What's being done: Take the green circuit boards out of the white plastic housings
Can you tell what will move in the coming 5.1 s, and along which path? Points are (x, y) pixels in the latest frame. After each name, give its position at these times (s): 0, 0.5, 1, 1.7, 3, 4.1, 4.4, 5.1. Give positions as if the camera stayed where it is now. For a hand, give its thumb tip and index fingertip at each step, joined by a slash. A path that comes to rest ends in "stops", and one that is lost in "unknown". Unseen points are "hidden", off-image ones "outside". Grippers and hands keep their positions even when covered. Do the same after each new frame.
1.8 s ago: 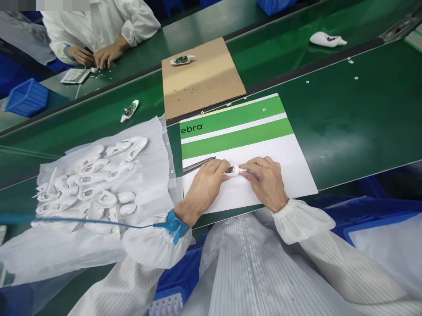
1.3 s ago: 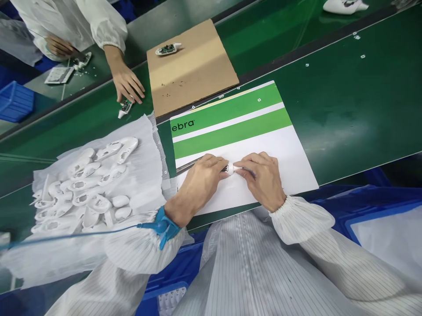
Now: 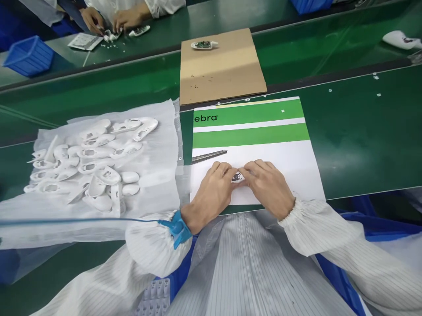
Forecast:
white housing base with green circuit board: (237, 178) (239, 177) (240, 179) (253, 171) (330, 50) stops
white plastic housing cover: (236, 176) (239, 176) (239, 177) (254, 169) (331, 48) stops
white housing base with green circuit board: (204, 45) (204, 45) (204, 45) (204, 45) (200, 41) (237, 168) (231, 173) (232, 168)
left hand: (236, 179)/(240, 174) (243, 163)/(244, 153) (242, 161)/(241, 164) (241, 157)/(242, 161) (208, 50)/(205, 43) (240, 169)/(244, 164) (151, 173)/(153, 168) (205, 146)/(211, 148)
right hand: (243, 177)/(239, 172) (244, 177)/(238, 173) (244, 176)/(238, 167) (271, 161)/(258, 167) (251, 133)/(245, 129) (247, 172)/(243, 163) (251, 179)/(248, 165) (245, 171)/(245, 162)

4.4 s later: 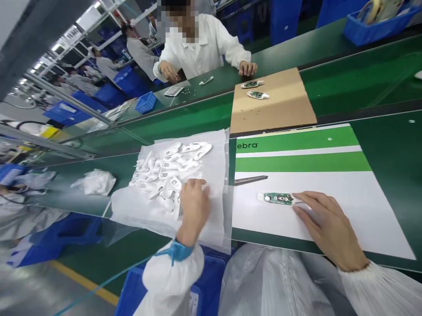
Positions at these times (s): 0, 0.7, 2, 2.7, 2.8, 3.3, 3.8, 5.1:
white housing base with green circuit board: (277, 198) (281, 193) (293, 195) (286, 192) (286, 193) (287, 195) (285, 195) (288, 192)
white plastic housing cover: hidden (263, 171) (293, 193) (286, 189) (287, 191) (288, 192) (286, 193) (288, 190)
left hand: (208, 185)/(209, 181) (253, 169)/(258, 171) (285, 199)/(289, 189) (287, 196)/(287, 183) (291, 196)/(287, 179) (285, 200)/(289, 189) (283, 199)/(285, 189) (291, 177)/(287, 185)
right hand: (300, 209)/(296, 193) (293, 199)/(292, 190) (298, 197)/(293, 192) (286, 192)/(284, 184) (286, 193)/(284, 184) (291, 193)/(287, 183) (296, 193)/(289, 188) (288, 195)/(284, 190)

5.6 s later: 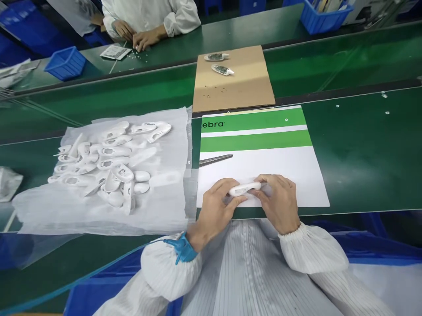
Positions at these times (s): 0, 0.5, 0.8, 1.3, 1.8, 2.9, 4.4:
white housing base with green circuit board: (245, 190) (258, 180) (298, 89) (304, 68) stops
white plastic housing cover: (245, 187) (258, 177) (299, 86) (305, 65) stops
white housing base with green circuit board: (222, 70) (222, 70) (222, 70) (222, 70) (222, 70) (235, 159) (242, 179)
white plastic housing cover: (159, 133) (159, 133) (159, 133) (159, 133) (159, 133) (159, 133) (242, 177)
white housing base with green circuit board: (216, 57) (216, 57) (216, 57) (216, 57) (216, 59) (227, 147) (227, 147)
white housing base with green circuit board: hidden hidden hidden (208, 37) (213, 45) (221, 140) (221, 140)
left hand: (244, 197)/(242, 187) (239, 189)/(237, 176) (223, 182)/(224, 171) (214, 104)/(216, 99) (217, 74)/(218, 55) (199, 150)/(203, 139) (244, 182)/(248, 179)
right hand: (253, 186)/(257, 183) (266, 179)/(266, 174) (302, 83)/(305, 90) (282, 102)/(282, 99) (280, 102)/(280, 101) (240, 151)/(238, 148) (255, 181)/(253, 176)

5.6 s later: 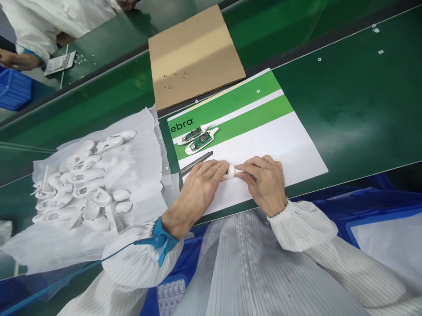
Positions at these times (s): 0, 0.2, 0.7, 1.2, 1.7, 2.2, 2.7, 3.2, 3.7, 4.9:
white housing base with green circuit board: (228, 173) (228, 172) (228, 171) (222, 170) (223, 172) (214, 180) (215, 182) (205, 183) (210, 184) (194, 186)
white plastic housing cover: (228, 170) (228, 169) (229, 168) (218, 171) (216, 173) (204, 185) (205, 183) (195, 183) (201, 185) (190, 186)
left hand: (223, 177)/(231, 165) (223, 175)/(231, 165) (223, 176)/(230, 165) (228, 173)/(225, 159) (233, 175)/(230, 158) (219, 182)/(220, 167) (218, 180)/(221, 178) (217, 160)/(220, 159) (223, 179)/(225, 169) (217, 179)/(207, 173)
right hand: (236, 170)/(235, 169) (237, 170)/(235, 169) (237, 170)/(235, 169) (226, 166)/(226, 160) (229, 165)/(225, 157) (231, 172)/(226, 167) (227, 174)/(230, 175) (221, 179)/(221, 174) (232, 169)/(232, 181) (190, 157)/(213, 165)

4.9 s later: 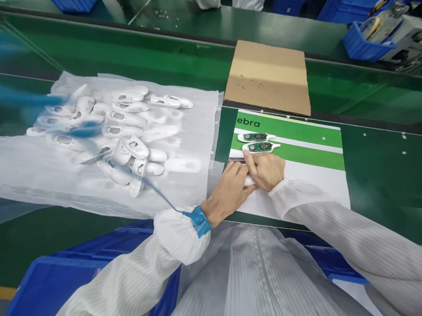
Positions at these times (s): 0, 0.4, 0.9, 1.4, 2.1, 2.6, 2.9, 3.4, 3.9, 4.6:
white housing base with green circuit board: (249, 181) (251, 179) (266, 180) (317, 154) (419, 103) stops
white plastic housing cover: (249, 179) (251, 177) (266, 178) (318, 152) outside stops
white housing base with green circuit board: (260, 147) (260, 147) (260, 147) (260, 147) (267, 158) (268, 173) (266, 171) (268, 174) stops
white plastic housing cover: (166, 102) (166, 102) (166, 102) (166, 102) (158, 96) (240, 174) (236, 162) (265, 169) (268, 168) (266, 173)
left hand: (258, 184)/(252, 175) (257, 183)/(255, 176) (260, 184)/(262, 173) (243, 189)/(251, 175) (173, 96)/(169, 102) (244, 165)/(244, 168) (234, 171)/(230, 166) (268, 168)/(275, 163) (273, 177)/(273, 178) (268, 178)/(272, 171)
right hand: (246, 153)/(253, 170) (253, 152)/(251, 169) (279, 172)/(266, 175) unknown

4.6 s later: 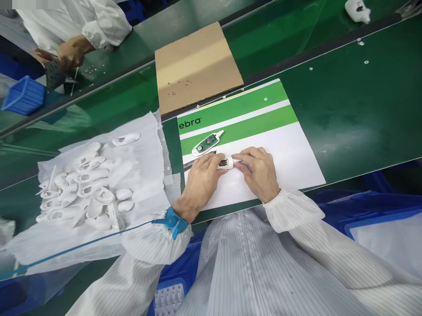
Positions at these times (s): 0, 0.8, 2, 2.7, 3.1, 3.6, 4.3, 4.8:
white housing base with green circuit board: (225, 166) (219, 166) (213, 179) (216, 179) (207, 195) (211, 174) (258, 28) (258, 28)
white plastic housing cover: (224, 162) (218, 163) (212, 178) (215, 177) (205, 192) (210, 171) (257, 23) (257, 23)
white housing base with green circuit board: (207, 143) (207, 143) (207, 143) (207, 143) (207, 143) (207, 143) (207, 143) (219, 174)
left hand: (225, 168)/(226, 159) (229, 167)/(223, 149) (219, 180)/(222, 178) (228, 169)/(227, 167) (232, 194)/(224, 186) (221, 186)/(215, 166) (213, 189)/(209, 170) (127, 136)/(127, 141)
right hand: (237, 162)/(231, 157) (225, 162)/(223, 154) (227, 172)/(230, 177) (226, 183)/(227, 176) (238, 186)/(235, 180) (243, 171)/(243, 169) (219, 99)/(217, 94) (223, 177)/(215, 168)

